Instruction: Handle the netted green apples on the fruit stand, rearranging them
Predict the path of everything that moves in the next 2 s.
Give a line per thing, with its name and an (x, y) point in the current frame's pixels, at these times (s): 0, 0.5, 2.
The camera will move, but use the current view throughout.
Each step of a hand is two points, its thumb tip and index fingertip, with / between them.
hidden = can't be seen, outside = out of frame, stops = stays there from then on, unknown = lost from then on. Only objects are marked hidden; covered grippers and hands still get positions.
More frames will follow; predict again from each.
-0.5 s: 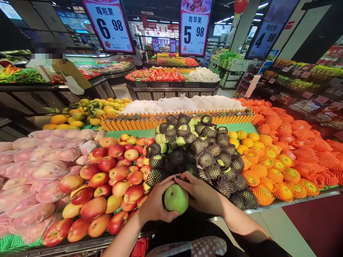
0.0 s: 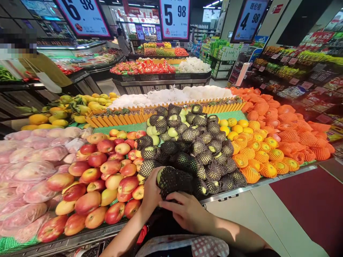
green apple: (167, 181) (181, 201) (234, 170)
black foam net sleeve: (176, 182) (196, 180) (236, 172)
left hand: (164, 181)/(166, 169) (176, 215)/(188, 188) (234, 181)/(224, 161)
right hand: (175, 210)/(157, 206) (198, 180)/(198, 172) (248, 178)/(228, 171)

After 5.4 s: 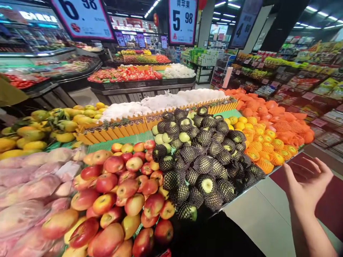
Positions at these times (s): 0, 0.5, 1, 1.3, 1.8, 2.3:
black foam net sleeve: hidden hidden (143, 226) (234, 197) (255, 171) (267, 173)
right hand: (274, 166)/(313, 156) (257, 156)/(278, 145) (213, 211)/(204, 187) (241, 197)/(232, 186) (267, 168)/(267, 167) (278, 167)/(259, 166)

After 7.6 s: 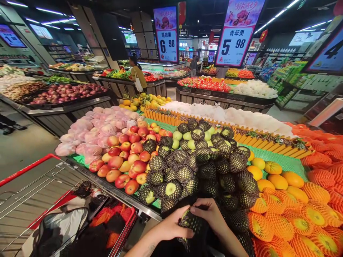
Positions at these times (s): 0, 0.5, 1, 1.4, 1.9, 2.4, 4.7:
black foam net sleeve: (192, 227) (184, 230) (176, 211) (169, 201) (160, 198) (169, 205) (175, 211)
green apple: (190, 223) (182, 228) (175, 207) (168, 197) (161, 194) (168, 201) (175, 211)
right hand: (190, 209)/(191, 210) (189, 209)/(189, 205) (189, 209)/(187, 200) (178, 206)/(183, 203) (160, 210)/(169, 206) (174, 243)/(183, 195) (182, 213)/(179, 199)

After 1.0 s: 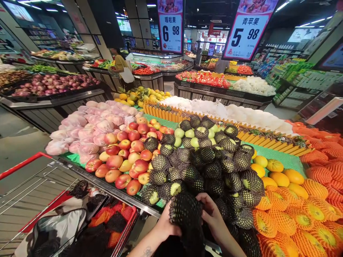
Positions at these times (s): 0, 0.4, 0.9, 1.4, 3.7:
black foam net sleeve: (187, 216) (178, 204) (168, 201) (181, 211) (185, 215)
green apple: (185, 211) (177, 200) (169, 197) (180, 206) (185, 215)
left hand: (182, 232)/(187, 198) (172, 216)/(175, 189) (159, 194)/(172, 187) unknown
right hand: (202, 213)/(196, 202) (190, 210)/(193, 205) (170, 214)/(177, 208) (191, 253)/(193, 198) (192, 216)/(187, 201)

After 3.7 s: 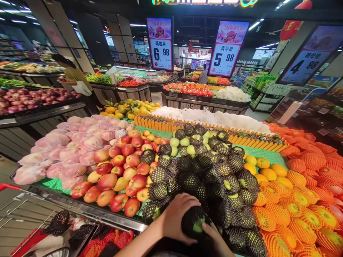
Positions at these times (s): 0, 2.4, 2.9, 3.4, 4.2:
black foam net sleeve: (195, 223) (155, 141) stops
green apple: (195, 223) (155, 141) stops
black foam net sleeve: hidden hidden hidden (97, 240) (135, 225)
right hand: (202, 223)/(193, 209) (120, 234)/(113, 222) (113, 229)/(109, 216) (115, 222)/(116, 215) (133, 234)/(140, 217)

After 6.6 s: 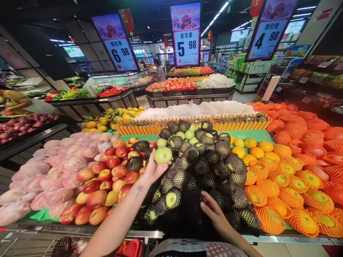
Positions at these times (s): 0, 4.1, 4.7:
black foam net sleeve: (194, 207) (207, 197) (209, 213)
green apple: (163, 156) hidden (220, 209)
left hand: (157, 150)/(169, 153) (210, 204)/(205, 195) (224, 229)/(217, 194)

